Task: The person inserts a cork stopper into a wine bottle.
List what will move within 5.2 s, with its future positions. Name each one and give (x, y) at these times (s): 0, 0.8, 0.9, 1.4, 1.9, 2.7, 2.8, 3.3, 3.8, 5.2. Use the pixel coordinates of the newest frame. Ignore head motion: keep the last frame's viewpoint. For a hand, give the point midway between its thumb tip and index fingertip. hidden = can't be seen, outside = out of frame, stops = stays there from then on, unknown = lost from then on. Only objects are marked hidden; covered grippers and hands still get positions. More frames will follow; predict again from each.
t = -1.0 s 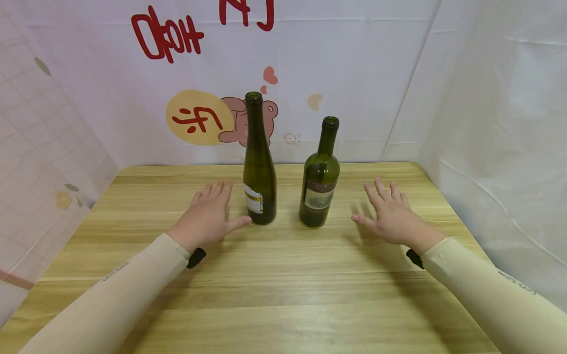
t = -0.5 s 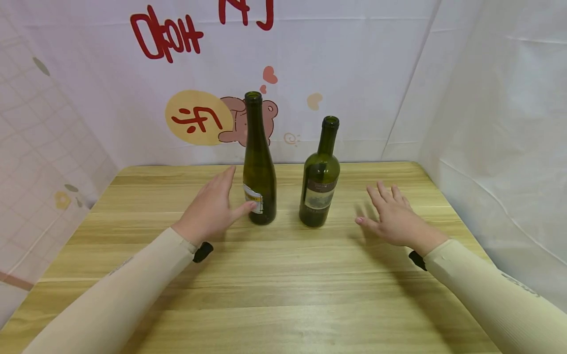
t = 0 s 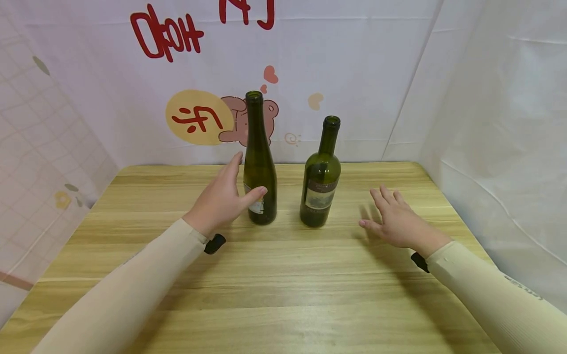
tan cork stopper: hidden hidden hidden (388, 224) (388, 226) (385, 225) (384, 226) (373, 224) (361, 224) (325, 227)
left hand: (253, 169) (266, 162) stops
right hand: (367, 206) (374, 217) (375, 220) (384, 225) (391, 232) (389, 231) (387, 231) (375, 230) (361, 231) (324, 236)

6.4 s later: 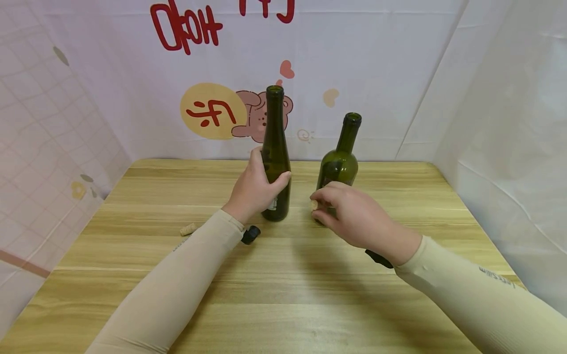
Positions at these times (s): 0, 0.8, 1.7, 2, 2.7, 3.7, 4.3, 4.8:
tan cork stopper: (315, 205) (303, 180) (291, 146) (289, 130) (285, 95) (276, 69) stops
right hand: (315, 211) (302, 185) (290, 149) (288, 133) (284, 97) (272, 74) (268, 76) (268, 79)

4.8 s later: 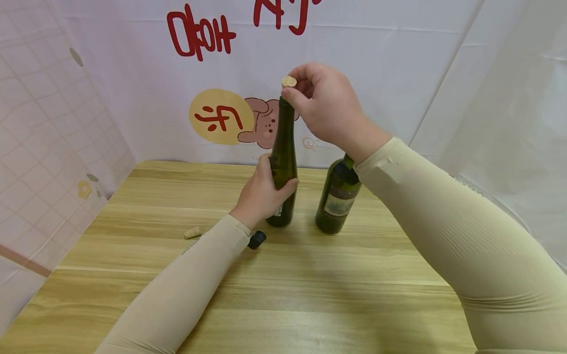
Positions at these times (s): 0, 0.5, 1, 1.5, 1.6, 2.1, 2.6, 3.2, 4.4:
right hand: (283, 89) (284, 89) (286, 96) (286, 96) (287, 97) (287, 97) (285, 98) (286, 98) (338, 85)

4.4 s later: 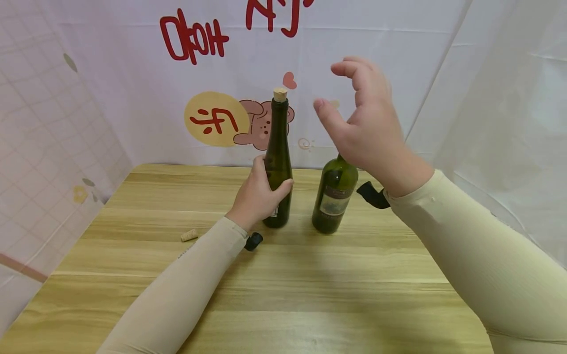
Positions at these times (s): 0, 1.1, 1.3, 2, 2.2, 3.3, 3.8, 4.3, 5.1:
left hand: (281, 169) (281, 168) (281, 168) (281, 167) (281, 167) (261, 177) (232, 200) (200, 225) (194, 237)
right hand: (326, 86) (346, 154) (339, 161) (335, 170) stops

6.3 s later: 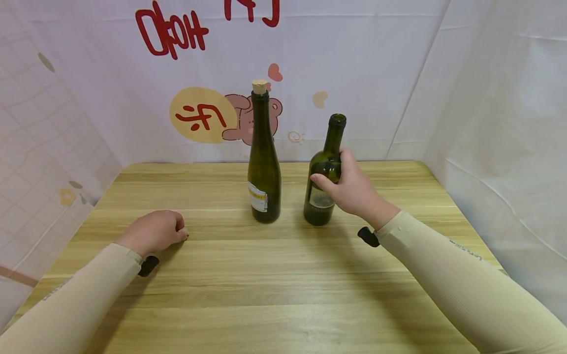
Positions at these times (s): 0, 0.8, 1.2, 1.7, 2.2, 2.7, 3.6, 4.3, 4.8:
tan cork stopper: (184, 233) (194, 225) (202, 224) (215, 224) (229, 224) (242, 222) (259, 218) (269, 214) (274, 211)
left hand: (182, 238) (194, 229) (201, 227) (215, 226) (229, 227) (242, 227) (260, 222) (268, 219) (276, 216)

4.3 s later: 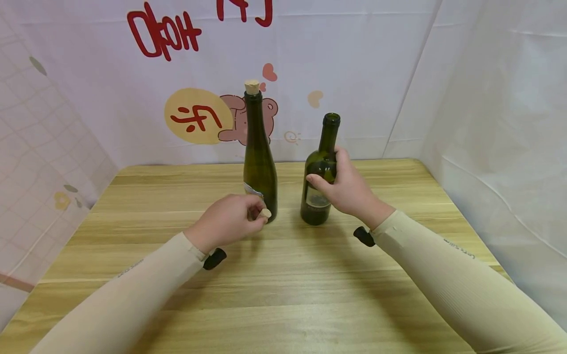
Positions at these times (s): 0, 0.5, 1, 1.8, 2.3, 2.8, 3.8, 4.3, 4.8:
tan cork stopper: (265, 214) (270, 211) (276, 205) (283, 196) (286, 188) (290, 181) (298, 162) (305, 144) (312, 126)
left hand: (264, 219) (272, 216) (277, 211) (285, 202) (288, 194) (292, 187) (300, 168) (308, 150) (315, 131)

